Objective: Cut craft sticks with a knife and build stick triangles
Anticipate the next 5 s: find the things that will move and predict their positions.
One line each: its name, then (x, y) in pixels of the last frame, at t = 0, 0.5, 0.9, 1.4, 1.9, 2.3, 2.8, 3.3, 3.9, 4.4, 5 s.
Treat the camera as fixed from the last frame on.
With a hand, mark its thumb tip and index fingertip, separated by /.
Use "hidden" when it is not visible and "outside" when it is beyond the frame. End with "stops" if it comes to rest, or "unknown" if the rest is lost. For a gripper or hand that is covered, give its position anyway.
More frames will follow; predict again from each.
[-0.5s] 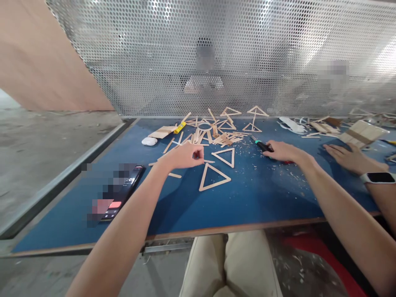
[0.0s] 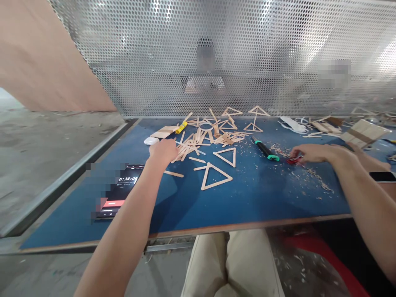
red lighter: (282, 152) (266, 139) (247, 123) (227, 149) (231, 147) stops
translucent hot glue stick: hidden (199, 136) (203, 137) (215, 141) (218, 141) stops
left hand: (183, 149)/(178, 150) (203, 147)/(203, 147) (203, 140)/(203, 139) (211, 143)/(210, 146) (215, 144)/(216, 146) (215, 144)/(215, 144) (215, 145)/(213, 148) (216, 145)/(214, 149) (215, 145)/(215, 147) (215, 144)/(215, 143) (214, 144)/(214, 143)

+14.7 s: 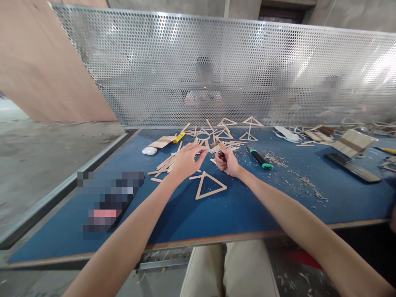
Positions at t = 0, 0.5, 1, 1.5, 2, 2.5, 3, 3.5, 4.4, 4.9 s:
red lighter: (222, 156) (222, 156) (222, 156) (222, 156) (222, 156) (221, 156) (221, 155) (230, 149) (237, 155) (242, 159)
translucent hot glue stick: (212, 150) (213, 150) (212, 150) (212, 150) (212, 150) (212, 150) (213, 150) (213, 152) (228, 143) (232, 167)
left hand: (207, 153)/(209, 151) (206, 153)/(209, 151) (206, 152)/(209, 151) (207, 152)/(209, 151) (207, 153)/(209, 150) (207, 153)/(209, 151) (207, 153)/(209, 151) (208, 155)/(213, 153) (201, 150)/(196, 136) (202, 190)/(210, 162)
right hand: (220, 149)/(223, 161) (220, 148)/(222, 161) (220, 149)/(223, 161) (220, 149)/(222, 161) (220, 148)/(223, 161) (219, 149)/(222, 160) (220, 148)/(223, 160) (229, 143)/(231, 154) (218, 166)/(219, 167) (218, 186)/(216, 187)

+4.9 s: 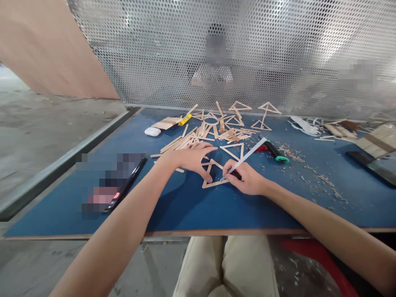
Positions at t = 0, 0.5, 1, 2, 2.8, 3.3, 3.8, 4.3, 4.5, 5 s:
translucent hot glue stick: (245, 157) (243, 163) (240, 162) (220, 190) (260, 184) (255, 188) (259, 209) (266, 184) (259, 188) (264, 198)
right hand: (227, 176)/(225, 176) (227, 180)/(223, 180) (226, 180)/(223, 180) (224, 186)/(221, 190) (231, 183)/(227, 185) (231, 184)/(225, 188) (230, 191)/(229, 194) (238, 182)/(229, 187) (234, 188)/(227, 194) (235, 192)/(231, 197)

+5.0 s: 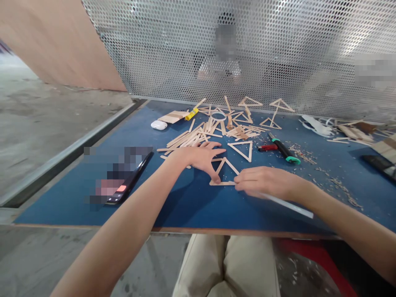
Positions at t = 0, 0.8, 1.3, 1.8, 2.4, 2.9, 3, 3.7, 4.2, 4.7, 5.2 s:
translucent hot glue stick: (275, 200) (281, 181) (276, 168) stops
short cut craft stick: hidden hidden (218, 160) (223, 156) (237, 164) (236, 165) (237, 166) (235, 169) (233, 170) stops
left hand: (215, 181)/(227, 151) (225, 161)/(224, 150) (217, 162)/(213, 162) (220, 158)/(216, 159) (234, 158)/(236, 161) (239, 159)/(237, 158) (239, 160)/(237, 161) (240, 164)/(240, 164) (238, 166)/(237, 166) (235, 168)/(234, 167) (234, 169)/(233, 167)
right hand: (245, 192)/(239, 196) (266, 161)/(251, 163) (253, 155)/(247, 157) (253, 148)/(251, 151) (237, 164)/(231, 168) (236, 173)/(232, 175) (235, 174)/(233, 177) (234, 176)/(231, 175) (232, 175)/(232, 178) stops

